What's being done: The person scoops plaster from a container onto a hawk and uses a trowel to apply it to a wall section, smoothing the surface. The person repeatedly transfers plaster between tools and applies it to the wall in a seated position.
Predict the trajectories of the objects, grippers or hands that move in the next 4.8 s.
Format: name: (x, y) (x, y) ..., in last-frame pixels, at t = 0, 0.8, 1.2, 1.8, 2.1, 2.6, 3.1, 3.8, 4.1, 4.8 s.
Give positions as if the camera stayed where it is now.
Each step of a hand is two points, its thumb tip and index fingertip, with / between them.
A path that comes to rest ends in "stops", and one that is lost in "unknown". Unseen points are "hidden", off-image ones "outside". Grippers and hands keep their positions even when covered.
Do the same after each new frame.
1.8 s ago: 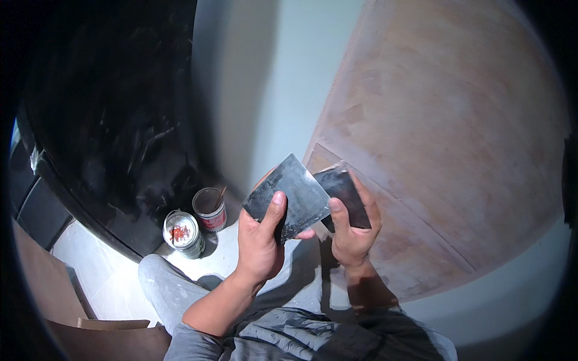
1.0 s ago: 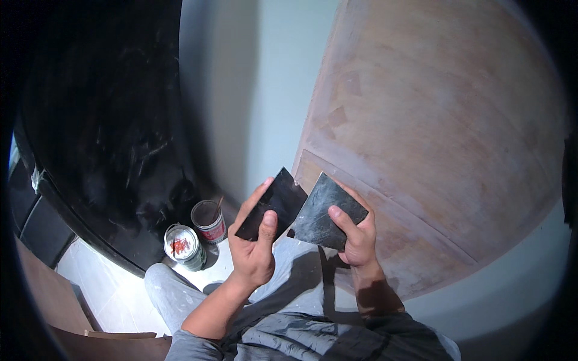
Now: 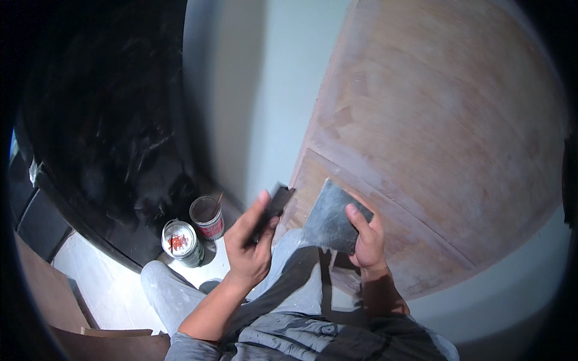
metal scraper blade: (273, 209) (196, 211) (196, 203) (203, 202) (212, 206) (211, 206) (212, 206) (192, 216) (249, 256) (223, 268)
metal scraper blade: (336, 218) hidden hidden hidden hidden hidden hidden (283, 224) (255, 279) (286, 266)
left hand: (274, 219)/(266, 195) (193, 223)/(193, 202) (194, 212)/(196, 196) (201, 210)/(203, 196) (207, 213)/(210, 199) (207, 214)/(210, 200) (209, 213)/(212, 200) (186, 213)/(193, 207) (240, 252)/(253, 248) (210, 267)/(223, 272)

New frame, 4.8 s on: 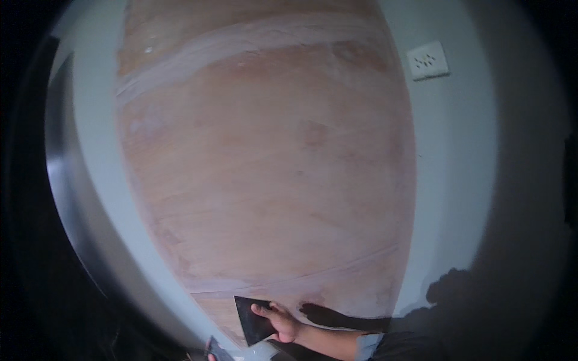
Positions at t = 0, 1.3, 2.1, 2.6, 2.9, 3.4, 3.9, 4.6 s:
metal scraper blade: (219, 350) (223, 331) (237, 322) (246, 321) (256, 320) (264, 323) (247, 320) (254, 343)
metal scraper blade: (255, 319) (277, 330) (277, 309) (280, 308) (283, 306) (288, 287) (271, 313) (260, 311)
left hand: (208, 354)/(223, 354) (212, 327)/(216, 325) (228, 322)/(223, 321) (239, 324)/(234, 322) (255, 321)/(248, 315) (268, 328)/(259, 312) (267, 334)/(248, 313) (250, 334)/(260, 336)
right hand: (252, 309)/(244, 309) (278, 325)/(268, 324) (279, 307)/(269, 296) (279, 304)/(272, 295) (281, 303)/(273, 295) (288, 280)/(281, 274) (273, 301)/(269, 298) (260, 307)/(252, 307)

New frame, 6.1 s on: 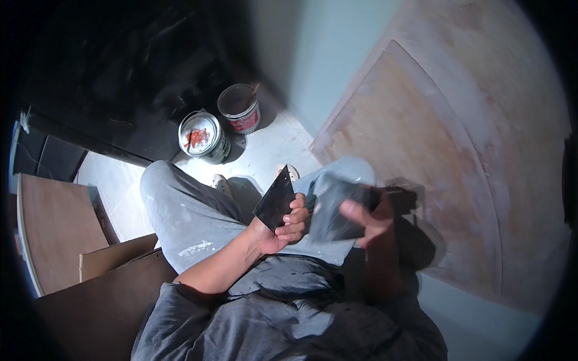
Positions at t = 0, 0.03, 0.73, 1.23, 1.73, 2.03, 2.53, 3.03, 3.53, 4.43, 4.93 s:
metal scraper blade: (275, 199) (276, 199) (268, 182) (263, 172) (279, 180) (281, 181) (270, 166) (250, 159) (261, 164) (180, 67) (186, 69)
metal scraper blade: (340, 209) (347, 199) (313, 230) (389, 185) (333, 168) (330, 173) (310, 208) (286, 176) (287, 164) (280, 112) (301, 119)
wooden stirring stick: (255, 90) (255, 90) (255, 90) (255, 90) (255, 90) (255, 90) (255, 90) (255, 90) (255, 90) (255, 90) (274, 94)
left hand: (292, 198)/(290, 209) (294, 197)/(292, 208) (296, 187)/(314, 203) (253, 165)/(259, 162) (269, 173)/(269, 151) (277, 174)/(278, 154) (268, 161)/(269, 139) (252, 158)/(255, 148) (262, 162)/(262, 150) (182, 64)/(185, 67) (189, 71)/(189, 78)
right hand: (338, 212)/(338, 192) (345, 208)/(342, 183) (312, 235)/(314, 215) (400, 185)/(403, 171) (337, 170)/(354, 147) (320, 178)/(333, 153) (312, 195)/(313, 190) (300, 184)/(285, 165) (290, 157)/(283, 143) (287, 106)/(284, 103) (297, 109)/(295, 110)

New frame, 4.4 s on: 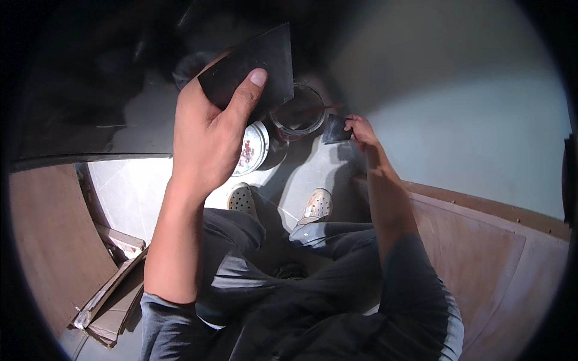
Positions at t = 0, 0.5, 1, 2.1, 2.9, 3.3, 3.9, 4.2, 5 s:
metal scraper blade: (251, 72) (254, 64) (246, 105) (274, 115) (296, 103) (277, 110) (254, 93) (265, 89) (259, 88)
metal scraper blade: (337, 129) (352, 138) (340, 134) (419, 155) (410, 208) (417, 155) (329, 171) (293, 174) hidden
wooden stirring stick: (331, 107) (340, 108) (316, 100) (379, 108) (391, 162) (397, 113) (322, 116) stops
left hand: (264, 74)/(259, 69) (263, 77)/(253, 81) (244, 88)/(234, 96) (263, 88)/(265, 93) (278, 80)/(295, 86) (255, 86)/(260, 93) (223, 59)/(250, 67) (223, 52)/(256, 60) (218, 53)/(251, 59)
right hand: (348, 126)/(344, 120) (352, 125)/(348, 125) (313, 102)/(313, 104) (416, 91)/(394, 95) (404, 158)/(393, 144) (414, 104)/(397, 108) (340, 152)/(326, 156) (292, 173)/(291, 163) (253, 152)/(253, 148)

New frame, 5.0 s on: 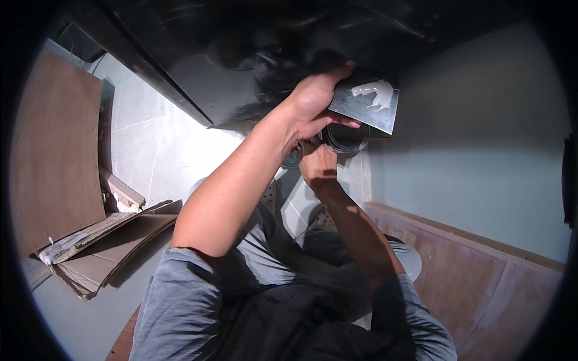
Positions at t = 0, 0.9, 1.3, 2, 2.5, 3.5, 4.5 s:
metal scraper blade: (366, 102) (363, 100) (357, 89) (367, 119) (365, 112) (370, 106) (362, 95)
metal scraper blade: hidden (319, 160) (397, 157) (419, 121) (425, 132) hidden (368, 151)
left hand: (351, 63)/(365, 79) (348, 62)/(360, 76) (339, 64)/(353, 72) (358, 87)/(368, 101) (354, 85)/(368, 98) (354, 74)/(370, 87) (345, 69)/(359, 76)
right hand: (304, 150)/(304, 147) (318, 153)/(318, 152) (403, 154)/(399, 141) (427, 150)/(418, 125) (434, 156)/(424, 135) (301, 155)/(302, 149) (376, 150)/(372, 140)

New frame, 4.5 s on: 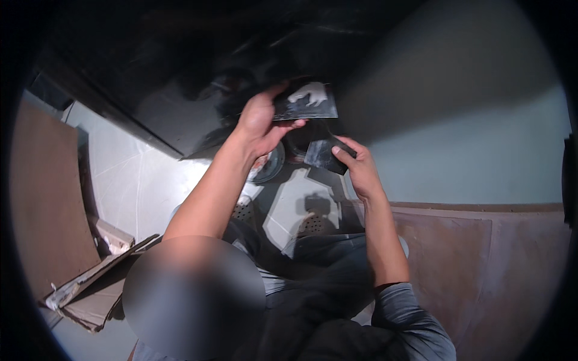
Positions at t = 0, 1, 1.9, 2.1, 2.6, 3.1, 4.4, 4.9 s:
metal scraper blade: (305, 101) (334, 120) (387, 132) (394, 137) (384, 155) (394, 172) (385, 193) (382, 166)
metal scraper blade: (326, 152) (417, 147) (390, 163) (401, 161) (477, 173) (427, 207) (398, 228) (430, 167)
left hand: (285, 81)/(300, 84) (318, 98)/(334, 96) (376, 148)/(374, 110) (382, 160)/(381, 120) (369, 147)/(378, 129) (388, 145)/(404, 144) (384, 164)/(394, 182) (383, 148)/(388, 157)
right hand: (333, 149)/(328, 140) (423, 153)/(432, 133) (401, 167)/(400, 140) (413, 165)/(412, 139) (481, 181)/(482, 158) (411, 207)/(430, 205) (408, 224)/(396, 194) (437, 185)/(429, 166)

